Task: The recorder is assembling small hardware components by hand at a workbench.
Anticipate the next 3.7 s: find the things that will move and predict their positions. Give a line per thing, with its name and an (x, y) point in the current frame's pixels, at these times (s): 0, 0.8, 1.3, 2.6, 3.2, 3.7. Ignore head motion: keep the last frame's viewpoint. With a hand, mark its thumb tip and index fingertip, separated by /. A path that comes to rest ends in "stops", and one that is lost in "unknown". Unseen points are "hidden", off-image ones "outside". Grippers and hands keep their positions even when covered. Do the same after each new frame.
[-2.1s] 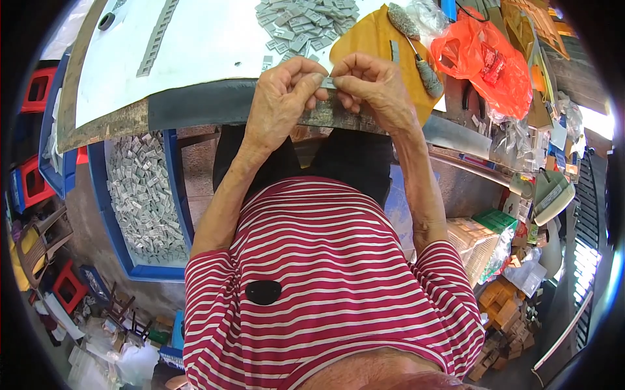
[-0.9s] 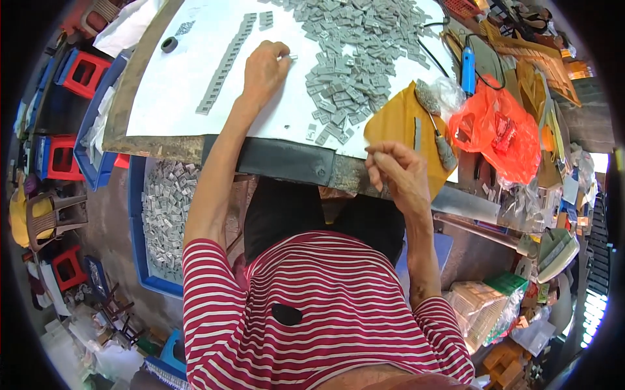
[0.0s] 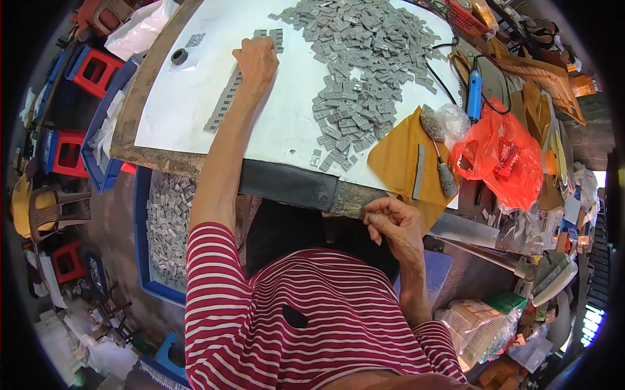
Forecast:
small grey metal hinge plate: hidden hidden hidden (342, 165) (350, 175) (352, 177)
left hand: (270, 49)/(271, 49) (315, 110)/(316, 102) (329, 117)/(328, 111) (336, 169)/(335, 161) (344, 180)/(343, 172) (346, 182)/(346, 175)
right hand: (372, 216)/(368, 208) (374, 218)/(368, 212) (393, 216)/(387, 211) (426, 141)/(427, 139) stops

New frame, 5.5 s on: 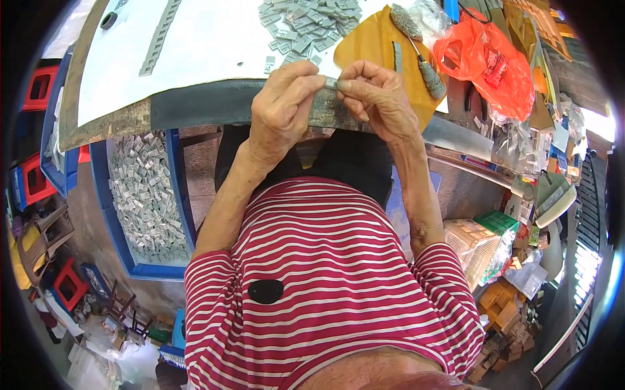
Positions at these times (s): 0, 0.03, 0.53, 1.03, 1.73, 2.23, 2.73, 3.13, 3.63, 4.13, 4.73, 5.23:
small grey metal hinge plate: (331, 84) (331, 84) (330, 90) (335, 95) (256, 11) outside outside outside stops
small grey metal hinge plate: hidden hidden hidden hidden hidden hidden hidden hidden hidden hidden (296, 74) (308, 79)
left hand: (312, 86)/(320, 79) (312, 87)/(321, 80) (314, 95)/(327, 89) (325, 102)/(330, 88) (284, 49)/(282, 38) outside outside outside (278, 4)/outside (283, 1)/outside (290, 78)/(291, 67) (304, 83)/(303, 72)
right hand: (345, 83)/(341, 78) (344, 83)/(341, 78) (341, 89)/(337, 86) (342, 91)/(340, 88) (340, 61)/(327, 57) (339, 105)/(329, 101) (334, 124)/(327, 117) (334, 124)/(327, 118) (342, 133)/(334, 127) (413, 61)/(407, 60) (400, 45)/(399, 41) (403, 46)/(403, 42)

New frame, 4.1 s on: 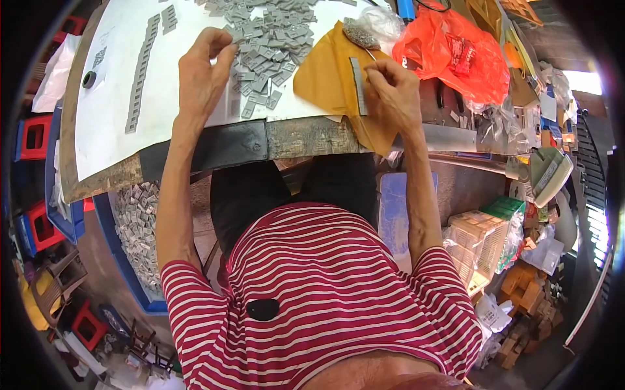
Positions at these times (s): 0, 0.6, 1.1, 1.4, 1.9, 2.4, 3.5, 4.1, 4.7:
small grey metal hinge plate: hidden (250, 119) (260, 122) (274, 115) (278, 108) (278, 116) (284, 126) (278, 116) (198, 65)
left hand: (234, 45)/(229, 40) (249, 122)/(249, 111) (263, 124)/(260, 113) (273, 118)/(273, 101) (277, 111)/(279, 98) (277, 116)/(279, 107) (286, 126)/(289, 114) (278, 122)/(279, 107) (201, 66)/(199, 61)
right hand: (371, 73)/(366, 72) (359, 58)/(358, 54) (362, 58)/(361, 54) (357, 64)/(357, 67) (314, 95)/(309, 93) (301, 107)/(297, 103) (300, 123)/(299, 117) (296, 107)/(293, 106) (321, 113)/(310, 111)

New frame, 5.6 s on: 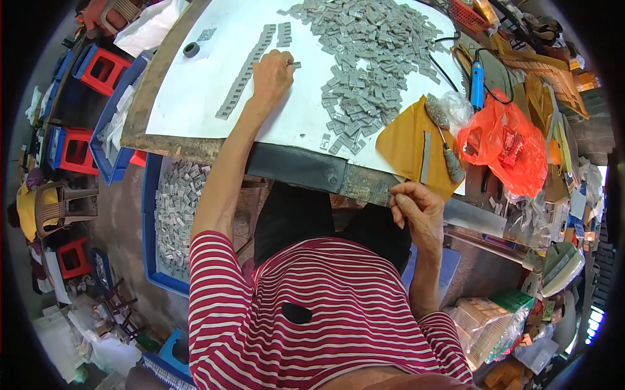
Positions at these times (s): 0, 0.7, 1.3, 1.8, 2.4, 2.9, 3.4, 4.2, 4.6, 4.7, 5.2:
small grey metal hinge plate: (295, 64) (283, 48) (286, 50) (286, 50) (286, 50) (286, 50) (286, 50) hidden hidden hidden hidden
small grey metal hinge plate: hidden hidden hidden hidden (350, 146) (357, 153) (378, 162) (377, 167) (379, 172) (379, 173) (376, 165)
short thin metal pin: hidden hidden hidden hidden hidden hidden (417, 151) (385, 165) (384, 169) (384, 170) (380, 161)
left hand: (291, 68)/(290, 64) (270, 48)/(273, 48) (334, 79)/(329, 74) (337, 79)/(332, 74) (351, 150)/(351, 144) (357, 156)/(361, 147) (376, 166)/(379, 154) (373, 172)/(377, 160) (375, 177)/(381, 168) (376, 178)/(382, 169) (372, 170)/(376, 157)
right hand: (400, 196)/(392, 191) (389, 205)/(385, 197) (390, 206)/(384, 200) (439, 139)/(438, 135) (430, 133)/(430, 128) (432, 133)/(435, 129) (424, 149)/(419, 155) (388, 169)/(389, 164) (387, 174)/(388, 168) (387, 174)/(387, 169) (385, 164)/(385, 163)

